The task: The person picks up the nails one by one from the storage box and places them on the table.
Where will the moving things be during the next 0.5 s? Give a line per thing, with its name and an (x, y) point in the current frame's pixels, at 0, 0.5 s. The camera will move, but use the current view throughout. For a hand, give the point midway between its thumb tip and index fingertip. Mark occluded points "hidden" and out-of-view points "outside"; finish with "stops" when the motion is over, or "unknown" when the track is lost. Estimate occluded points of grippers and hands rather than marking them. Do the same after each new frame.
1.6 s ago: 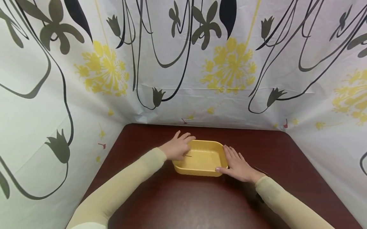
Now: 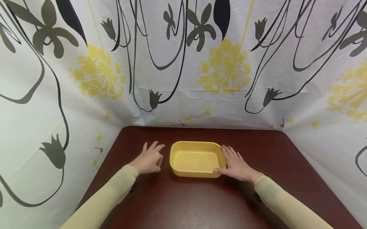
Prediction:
small dark nail: (165, 163) (161, 173)
left hand: (161, 169) (157, 179)

